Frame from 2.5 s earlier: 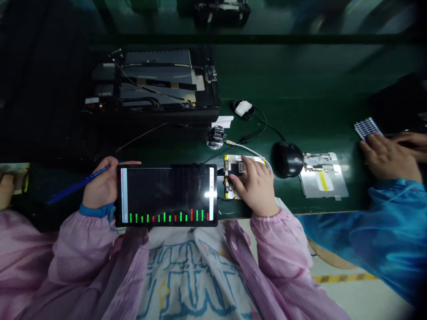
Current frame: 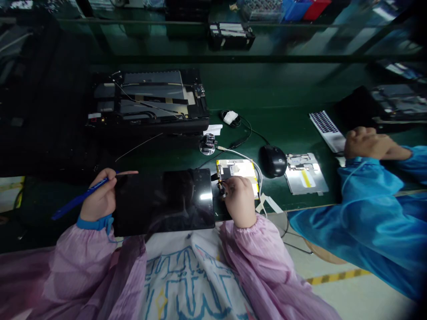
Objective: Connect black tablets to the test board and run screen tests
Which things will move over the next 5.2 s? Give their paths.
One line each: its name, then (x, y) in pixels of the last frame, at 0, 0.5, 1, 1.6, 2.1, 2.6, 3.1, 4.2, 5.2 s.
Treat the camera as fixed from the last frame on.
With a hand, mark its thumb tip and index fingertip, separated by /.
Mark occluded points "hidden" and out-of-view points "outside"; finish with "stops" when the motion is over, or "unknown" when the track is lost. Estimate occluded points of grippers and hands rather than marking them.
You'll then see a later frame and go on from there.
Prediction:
black tablet: (164, 202) (163, 206) (161, 211) (173, 203) stops
blue pen: (81, 198) (71, 235) (57, 288) (111, 265) (86, 268) (145, 208) (157, 239) (179, 220) (80, 222)
right hand: (228, 183)/(224, 185) (233, 197)/(228, 187) (231, 207)/(215, 204) (228, 208)/(213, 206) (228, 183)/(224, 184) (226, 187)/(222, 187) (201, 244)/(200, 231) (230, 166)/(224, 167) (207, 214)/(213, 198)

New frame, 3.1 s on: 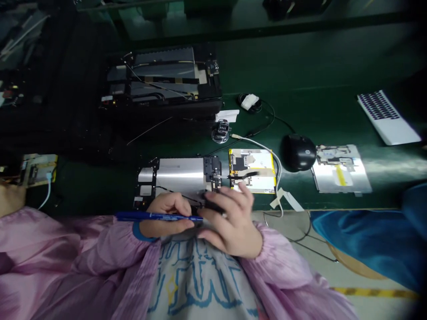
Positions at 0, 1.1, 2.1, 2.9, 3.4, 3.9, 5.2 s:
black tablet: (179, 184) (179, 184) (177, 187) (426, 64) (198, 52) (147, 46) (147, 46)
black tablet: (161, 76) (161, 76) (161, 76) (161, 76) (161, 76) hidden (160, 203)
blue pen: (159, 217) (184, 204) (94, 195) (125, 195) (126, 195) (130, 200) (111, 220)
left hand: (197, 224)/(186, 219) (205, 201)/(203, 206) (131, 182)/(126, 186) (140, 193)/(143, 195) (143, 190)/(147, 193) (146, 196)/(149, 196) (125, 197)/(121, 198)
right hand: (201, 227)/(201, 215) (240, 152)/(234, 153) (212, 202)/(220, 186) (423, 121)/outside (230, 45)/(231, 47) unknown

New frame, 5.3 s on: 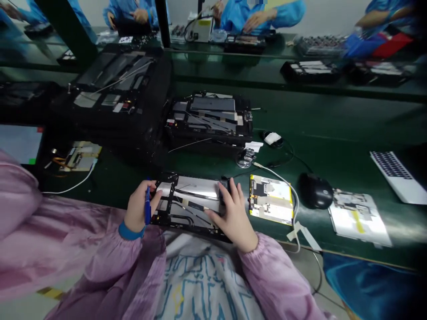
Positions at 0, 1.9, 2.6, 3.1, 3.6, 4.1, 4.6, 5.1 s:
black tablet: (192, 205) (198, 205) (217, 202) (246, 202) stops
blue pen: (147, 205) (127, 202) (194, 194) (250, 184) (245, 188) stops
left hand: (161, 191)/(154, 190) (151, 177)/(150, 179) (214, 184)/(200, 181) (275, 185)/(258, 180) (255, 180)/(250, 179) (255, 180)/(254, 178) (255, 184)/(253, 184) (256, 187)/(254, 187)
right hand: (208, 209)/(219, 185) (250, 195)/(236, 193) (275, 189)/(267, 189) (268, 184)/(266, 188) (268, 192)/(265, 188) (262, 196)/(262, 189) (263, 200)/(260, 193) (262, 202)/(259, 195)

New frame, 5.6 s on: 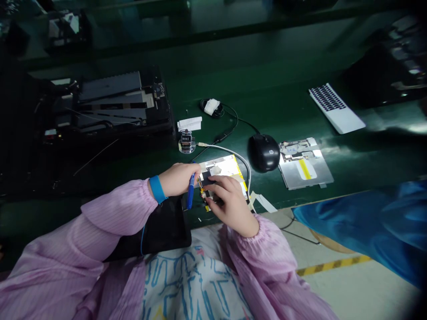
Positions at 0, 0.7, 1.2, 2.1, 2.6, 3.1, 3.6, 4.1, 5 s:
blue pen: (191, 191) (192, 193) (193, 192) (191, 199) (205, 218) (196, 208) (194, 209) (194, 209) (194, 206)
left hand: (193, 183)/(195, 182) (194, 183)/(194, 182) (195, 184)/(195, 183) (203, 188)/(199, 191) (213, 208)/(208, 209) (190, 199)/(197, 203) (189, 197)/(196, 205) (189, 198)/(196, 201) (191, 195)/(196, 200)
right hand: (208, 197)/(203, 190) (208, 197)/(203, 190) (208, 197)/(203, 189) (213, 204)/(209, 202) (218, 206)/(211, 204) (213, 199)/(208, 189) stops

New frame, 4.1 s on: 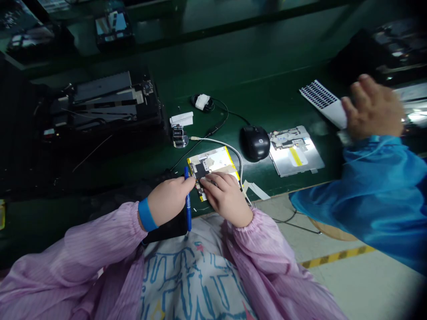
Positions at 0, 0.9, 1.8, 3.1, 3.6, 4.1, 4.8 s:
black tablet: (145, 210) (145, 210) (118, 227) (106, 238) (101, 241) (90, 250) (100, 239)
blue pen: (187, 199) (187, 196) (81, 228) (60, 235) (62, 237) (53, 245) (55, 241)
left hand: (182, 189)/(189, 192) (184, 186)/(189, 191) (78, 215)/(76, 218) (78, 210)/(72, 221) (76, 211)/(73, 222) (57, 220)/(70, 223) (62, 216)/(73, 220)
right hand: (205, 191)/(199, 180) (204, 191)/(199, 181) (192, 180)/(199, 162) (131, 260)/(107, 241) (114, 251)/(96, 232) (76, 207)/(79, 208) (142, 184)/(147, 184)

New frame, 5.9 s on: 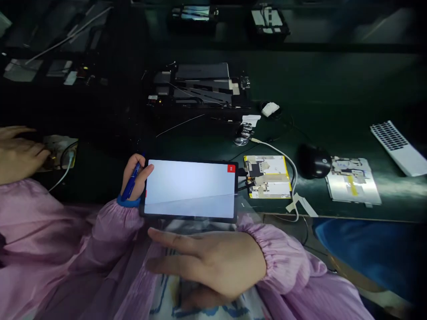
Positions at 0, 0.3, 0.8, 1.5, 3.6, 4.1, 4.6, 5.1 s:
clear protective film: (192, 222) (199, 212) (241, 178) (224, 185) hidden hidden hidden hidden
right hand: (183, 309)/(151, 267) (211, 278)/(180, 248) (323, 92)/(275, 114) (281, 129)/(253, 138) unknown

